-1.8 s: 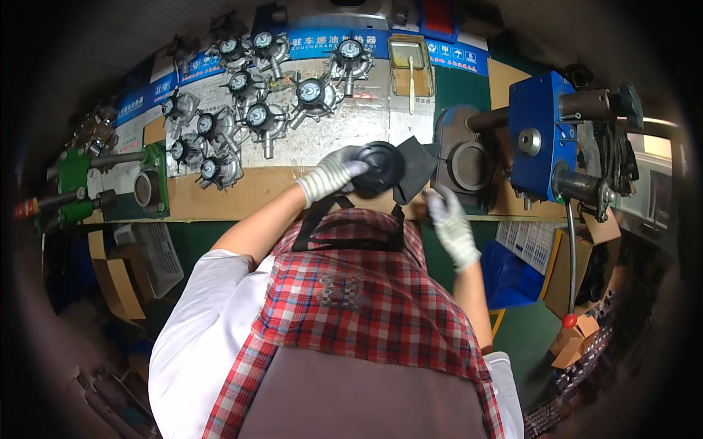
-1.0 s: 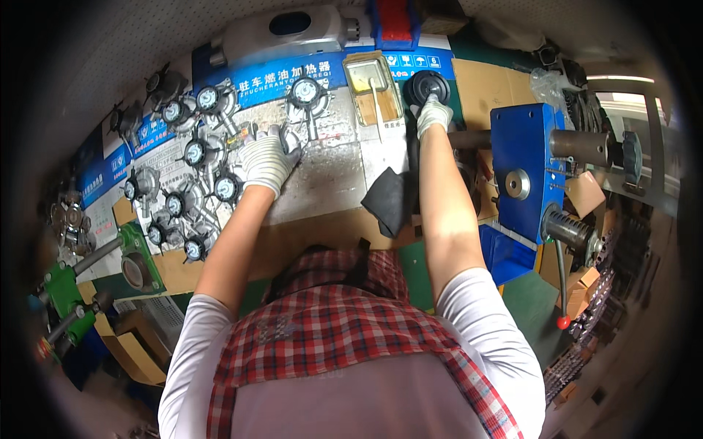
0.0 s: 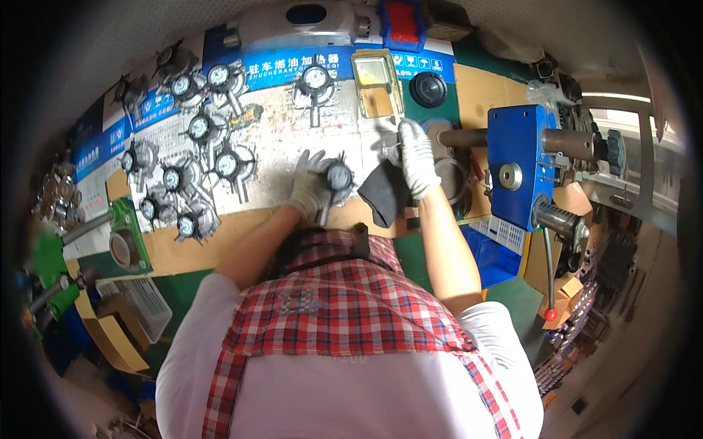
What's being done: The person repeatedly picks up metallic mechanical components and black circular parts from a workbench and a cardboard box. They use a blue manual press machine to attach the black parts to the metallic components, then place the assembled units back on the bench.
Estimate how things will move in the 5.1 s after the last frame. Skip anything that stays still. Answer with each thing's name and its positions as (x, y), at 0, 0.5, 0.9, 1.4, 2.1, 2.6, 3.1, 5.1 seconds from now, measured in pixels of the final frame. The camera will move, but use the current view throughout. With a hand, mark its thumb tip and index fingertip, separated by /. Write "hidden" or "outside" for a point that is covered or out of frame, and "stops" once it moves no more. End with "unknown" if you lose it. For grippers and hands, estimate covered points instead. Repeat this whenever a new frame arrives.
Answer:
black plastic impeller: (427, 89) (427, 89) (427, 89) (427, 89) (429, 90) (389, 226) (417, 203) (464, 177)
metal motor housing: (335, 181) (334, 187) (330, 180) (298, 183) (301, 152) (348, 216) (395, 229) (441, 192)
small white brush: (397, 123) (371, 169) (365, 158) (381, 87) (377, 101) stops
left hand: (338, 191)/(337, 168) (353, 186)/(347, 178) (343, 181)/(336, 175) (299, 192)/(303, 171) (307, 171)/(289, 147) (353, 175)/(345, 141) (410, 220)/(398, 198) (458, 187)/(452, 149)
right hand: (399, 125)/(389, 123) (390, 164)/(376, 149) (377, 153)/(369, 156) (385, 95)/(394, 97) (429, 93)/(435, 82) (410, 188)/(400, 164) (442, 178)/(428, 176) (570, 275)/(539, 248)

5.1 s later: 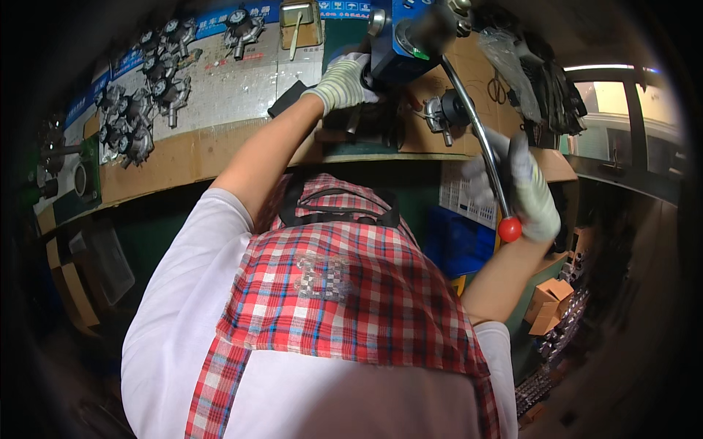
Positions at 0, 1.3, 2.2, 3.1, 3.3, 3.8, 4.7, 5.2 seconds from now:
black plastic impeller: (373, 77) (368, 88) (326, 103) (217, 102) (224, 98) (246, 117) (449, 135) hidden
metal motor housing: (360, 108) (354, 112) (315, 135) (228, 56) (231, 61) (264, 75) (436, 146) hidden
press lever with red knob: (481, 137) (413, 118) (488, 140) stops
left hand: (377, 98)/(369, 62) (348, 83)/(338, 76) (322, 102)/(304, 91) (229, 81)/(244, 51) (237, 84)/(247, 61) (271, 87)/(283, 88) (248, 99)/(253, 101) (177, 89)/(156, 84)
right hand: (521, 138)/(475, 135) (408, 130)/(412, 131) (377, 123)/(368, 123) (256, 115)/(234, 94) (255, 118)/(225, 100) (277, 141)/(258, 108) (470, 128)/(453, 127) (453, 146)/(446, 149)

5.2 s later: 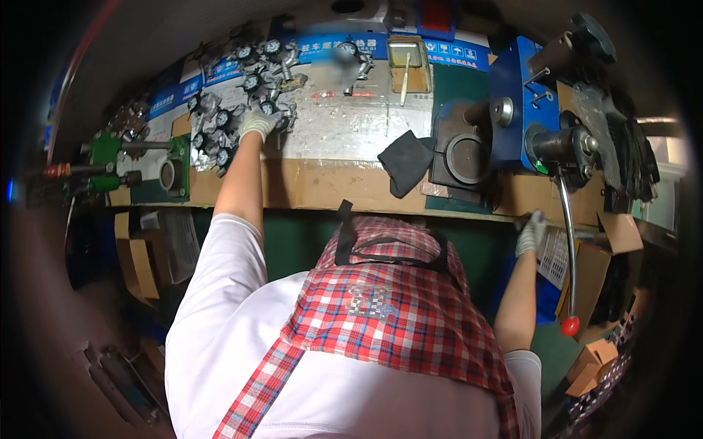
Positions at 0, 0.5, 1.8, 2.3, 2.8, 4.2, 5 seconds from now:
metal motor housing: (271, 114) (294, 133) hidden hidden hidden hidden hidden
left hand: (280, 114)/(256, 104) (299, 141)/(284, 119) (547, 292)/(561, 285) (616, 276)/(619, 271) (619, 285)/(618, 265) (623, 254)/(618, 268) (624, 254)/(621, 263)
right hand: (537, 208)/(531, 209) (410, 189)/(415, 188) (568, 332)/(569, 328) (597, 297)/(607, 295) (614, 292)/(616, 292) (600, 290)/(597, 296) (616, 311)/(620, 319)

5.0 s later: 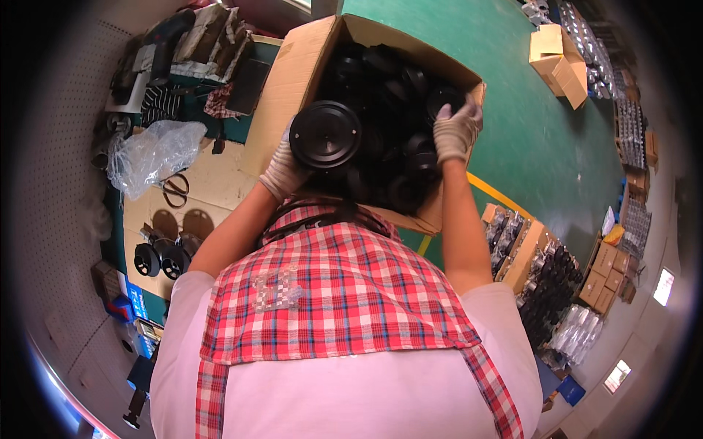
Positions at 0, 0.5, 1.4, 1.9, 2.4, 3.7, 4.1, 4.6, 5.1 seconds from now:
stack of black impellers: (325, 136) (330, 133) (326, 140) (331, 129) (326, 140) (330, 157) (327, 152) (359, 225) (346, 333)
black plastic impeller: hidden hidden hidden hidden hidden hidden (421, 144) (412, 288) (378, 335)
left hand: (301, 120)/(326, 116) (298, 112)/(329, 109) (325, 157)/(329, 121) (315, 137)/(331, 115) (315, 178)/(333, 139) (326, 180)/(334, 142) (315, 161)/(327, 137) (279, 188)/(302, 169) (290, 309)/(296, 287)
right hand: (445, 107)/(468, 98) (372, 114)/(380, 92) (429, 120)/(448, 109) (371, 148)/(362, 121) (425, 148)/(432, 126) (423, 130)/(435, 104) (413, 153)/(429, 126) (450, 255)/(419, 196) (376, 354)/(349, 326)

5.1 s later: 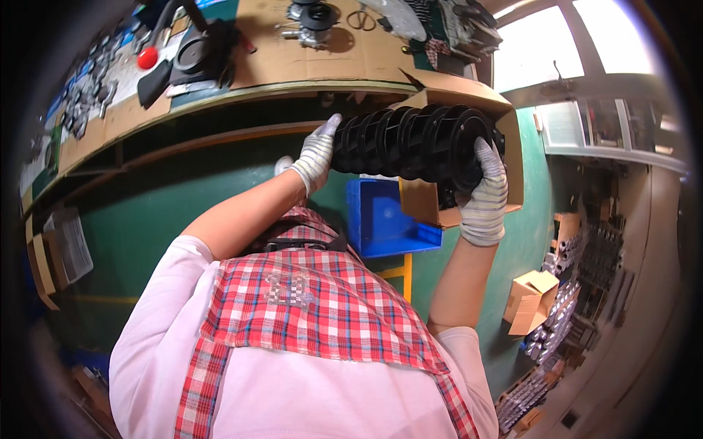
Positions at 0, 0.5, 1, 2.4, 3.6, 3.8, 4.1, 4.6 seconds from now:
metal motor housing: hidden hidden (138, 33) (138, 33) (144, 42) (139, 63) (131, 84) (134, 85)
small white brush: hidden hidden (167, 29) (167, 29) (167, 29) (167, 29) (167, 29) (181, 25)
stack of black impellers: (409, 145) (271, 144) (96, 176) (122, 34) (112, 33) stops
black plastic impeller: (470, 149) (267, 129) (69, 171) (107, 24) (96, 23) stops
left hand: (337, 115)/(345, 122) (227, 138)/(246, 136) (98, 184)/(107, 179) (115, 48)/(131, 44) (98, 61)/(94, 56) (103, 68)/(99, 58) (113, 98)/(115, 77) (113, 107)/(109, 89)
right hand: (484, 140)/(471, 122) (262, 117)/(276, 92) (71, 162)/(78, 153) (105, 22)/(119, 16) (137, 45)/(153, 28) (132, 67)/(144, 50) (125, 83)/(131, 70) (176, 28)/(187, 27)

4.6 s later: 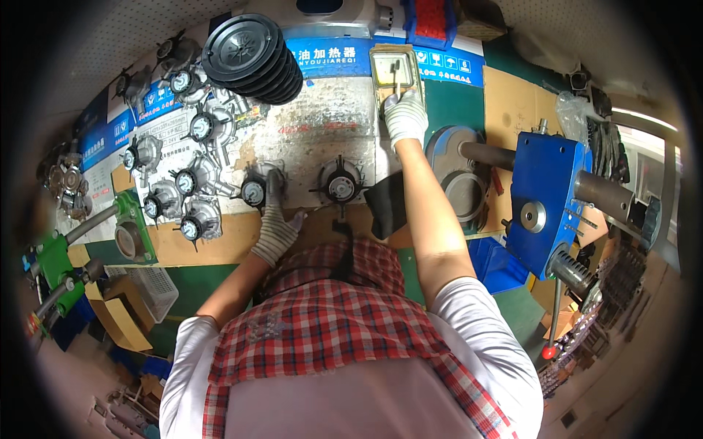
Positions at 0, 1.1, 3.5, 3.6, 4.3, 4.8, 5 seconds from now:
metal motor housing: (341, 184) (335, 199) (328, 269) (336, 271) (448, 224) (456, 210) (453, 212)
small white brush: (397, 88) (372, 176) (397, 104) stops
black plastic impeller: (242, 49) (242, 49) (339, 254) (350, 255) (458, 187) (459, 181) (463, 182)
left hand: (299, 211)/(272, 173) (356, 208)/(351, 190) (336, 237)/(323, 205) (342, 237)/(330, 207) (452, 220)/(440, 198) (466, 195)/(471, 171) (453, 212)/(455, 161)
right hand: (394, 93)/(406, 94) (396, 178)/(370, 156) (366, 263)/(372, 215) (378, 263)/(381, 217) (486, 184)/(478, 179) (498, 180)/(505, 187) (497, 185)/(506, 197)

